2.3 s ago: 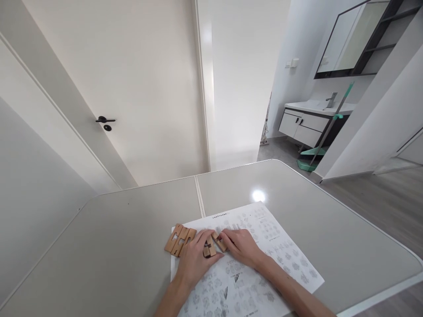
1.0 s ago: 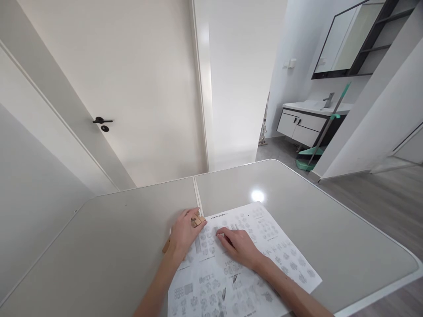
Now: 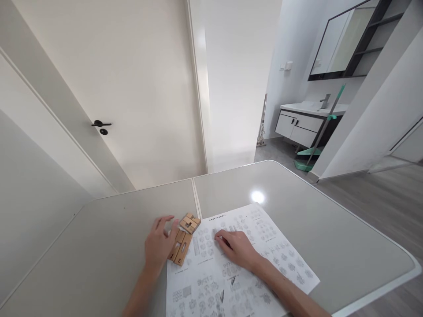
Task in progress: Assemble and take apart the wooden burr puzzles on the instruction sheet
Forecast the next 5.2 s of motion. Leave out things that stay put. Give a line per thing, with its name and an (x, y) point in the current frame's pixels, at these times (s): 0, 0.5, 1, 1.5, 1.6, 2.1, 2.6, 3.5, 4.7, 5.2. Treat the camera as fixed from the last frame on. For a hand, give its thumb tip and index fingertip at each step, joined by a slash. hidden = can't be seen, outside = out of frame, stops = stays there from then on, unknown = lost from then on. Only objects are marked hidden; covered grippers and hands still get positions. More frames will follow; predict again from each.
dark wooden plank with closed slot: (183, 249) (183, 249) (183, 249) (183, 249) (183, 249) (183, 249) (183, 249) (184, 248) (193, 268) (201, 272)
dark notched wooden plank: (176, 246) (176, 246) (176, 246) (176, 246) (176, 246) (176, 246) (176, 246) (177, 245) (189, 258) (198, 261)
dark notched wooden plank: (172, 238) (172, 238) (172, 238) (172, 238) (172, 238) (172, 238) (172, 238) (170, 239) (185, 247) (195, 249)
left hand: (176, 222)/(174, 220) (162, 230)/(162, 236) (164, 232)/(164, 236) (165, 233)/(165, 236) (165, 234)/(165, 237) (164, 234)/(165, 237) (165, 234)/(165, 237) (181, 245)/(174, 232) (190, 264)/(187, 241) (193, 250)/(191, 249)
right hand: (219, 238)/(217, 242) (220, 239)/(218, 244) (220, 240)/(218, 245) (220, 240)/(218, 246) (220, 240)/(218, 246) (220, 240)/(218, 246) (220, 240)/(218, 246) (220, 240)/(218, 246) (220, 240)/(219, 246) (216, 252)/(214, 252)

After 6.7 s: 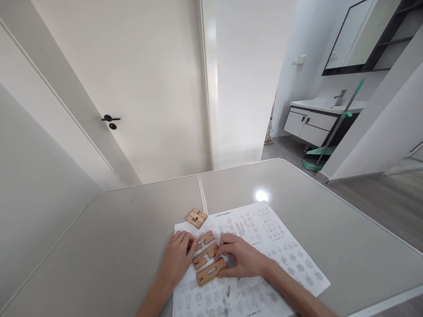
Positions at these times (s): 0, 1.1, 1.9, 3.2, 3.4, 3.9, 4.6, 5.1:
dark wooden plank with closed slot: (211, 272) (214, 275) (219, 225) (216, 233) (216, 233) (212, 239) stops
dark notched wooden plank: (206, 256) (207, 256) (209, 240) stops
left hand: (198, 239)/(193, 248) (208, 260)/(200, 259) (206, 244)/(211, 252) (208, 241)/(211, 251) stops
right hand: (220, 280)/(218, 264) (218, 278)/(224, 267) (225, 231)/(226, 233) (223, 243)/(221, 243) (224, 242)/(221, 243) (220, 247)/(221, 250) (220, 246)/(222, 253) (219, 246)/(219, 250)

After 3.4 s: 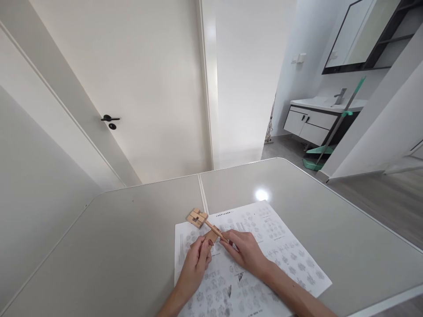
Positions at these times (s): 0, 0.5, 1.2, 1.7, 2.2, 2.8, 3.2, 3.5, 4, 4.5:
dark wooden plank with closed slot: (217, 232) (213, 239) (212, 239) (212, 238) (212, 239) (190, 225) (190, 224) (188, 223) (196, 226) (203, 231)
dark notched wooden plank: (210, 239) (211, 237) (211, 237) (211, 237) (210, 240) (191, 235) (190, 235) (188, 233) (198, 236) (203, 242)
dark notched wooden plank: hidden hidden hidden hidden hidden (206, 239) (204, 243) (206, 248) (226, 224) (220, 227)
left hand: (209, 242)/(212, 252) (212, 241)/(213, 251) (211, 240)/(214, 251) (212, 240)/(212, 252) (212, 240)/(212, 252) (189, 229)/(195, 237) (186, 228)/(195, 235) (184, 226)/(193, 232) (195, 231)/(202, 234) (201, 236)/(208, 241)
right hand: (225, 241)/(222, 243) (221, 247)/(222, 250) (221, 246)/(223, 252) (220, 245)/(220, 250) (220, 245)/(220, 249) (218, 244)/(215, 238) (210, 247)/(210, 240) (213, 246)/(214, 246) (227, 215)/(225, 225) (222, 225)/(213, 225)

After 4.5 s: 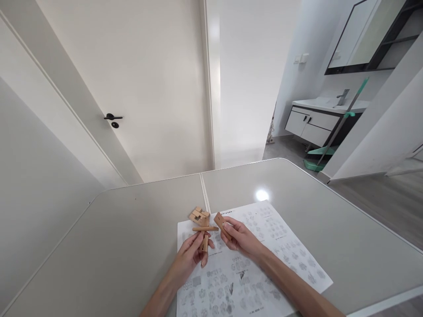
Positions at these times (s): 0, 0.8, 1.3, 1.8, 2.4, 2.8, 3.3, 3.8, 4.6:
dark wooden plank with closed slot: (206, 229) (205, 233) (208, 228) (211, 231) (211, 232) (211, 231) (241, 202) (254, 201) (254, 203)
dark notched wooden plank: (206, 240) (209, 245) (209, 243) (210, 243) (209, 245) (212, 234) (241, 202) (254, 201) (254, 203)
dark notched wooden plank: (223, 225) (215, 233) (210, 232) (208, 233) (206, 239) (210, 234) (242, 202) (255, 201) (254, 203)
left hand: (204, 234)/(210, 239) (207, 238)/(213, 246) (209, 242)/(213, 249) (210, 244)/(215, 249) (209, 245)/(210, 258) (200, 232)/(203, 249) (197, 229)/(197, 247) (199, 230)/(195, 242) (206, 217)/(194, 206)
right hand: (225, 223)/(215, 223) (221, 232)/(213, 233) (221, 230)/(217, 231) (220, 232)/(221, 235) (220, 239)/(219, 239) (216, 239)/(214, 246) (241, 206)/(241, 213) (251, 201)/(252, 206) (247, 202)/(245, 208)

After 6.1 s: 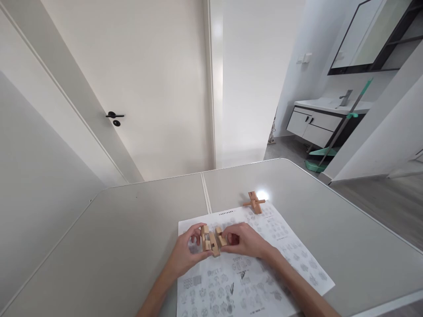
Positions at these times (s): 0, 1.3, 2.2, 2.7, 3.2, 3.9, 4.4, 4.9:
light notched wooden block: (206, 238) (209, 238) (211, 230) (210, 235) (210, 238) (214, 242) stops
light notched wooden block: (221, 237) (219, 224) (216, 221) (215, 229) (216, 232) (215, 239) stops
left hand: (213, 252)/(207, 227) (198, 224)/(212, 248) (211, 235)/(211, 223) (216, 242)/(212, 222) (219, 248)/(214, 228) (212, 237)/(212, 241) (215, 239)/(210, 245) (216, 240)/(209, 246)
right hand: (222, 250)/(226, 246) (219, 237)/(214, 233) (225, 226)/(218, 222) (220, 233)/(218, 230) (221, 235)/(220, 233) (219, 236)/(220, 241) stops

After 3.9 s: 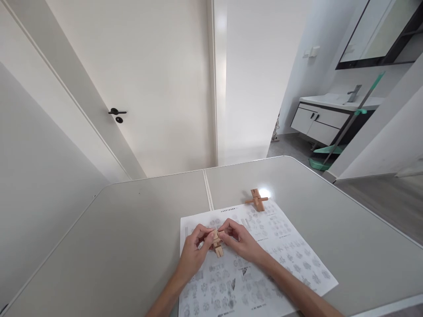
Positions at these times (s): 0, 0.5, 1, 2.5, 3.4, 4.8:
light notched wooden block: (215, 238) (216, 238) (216, 238) (200, 221) (204, 224) (208, 233)
light notched wooden block: (219, 250) (219, 250) (219, 250) (216, 235) (225, 225) (215, 234)
light notched wooden block: (217, 235) (217, 235) (217, 235) (203, 227) (207, 229) (212, 229)
left hand: (214, 233)/(214, 237) (216, 235)/(212, 241) (217, 236)/(210, 242) (209, 232)/(200, 216) (214, 235)/(205, 219) (215, 242)/(210, 226)
right hand: (220, 232)/(221, 237) (221, 234)/(221, 237) (221, 234)/(221, 238) (218, 244)/(218, 242) (219, 231)/(226, 230) (216, 233)/(221, 239)

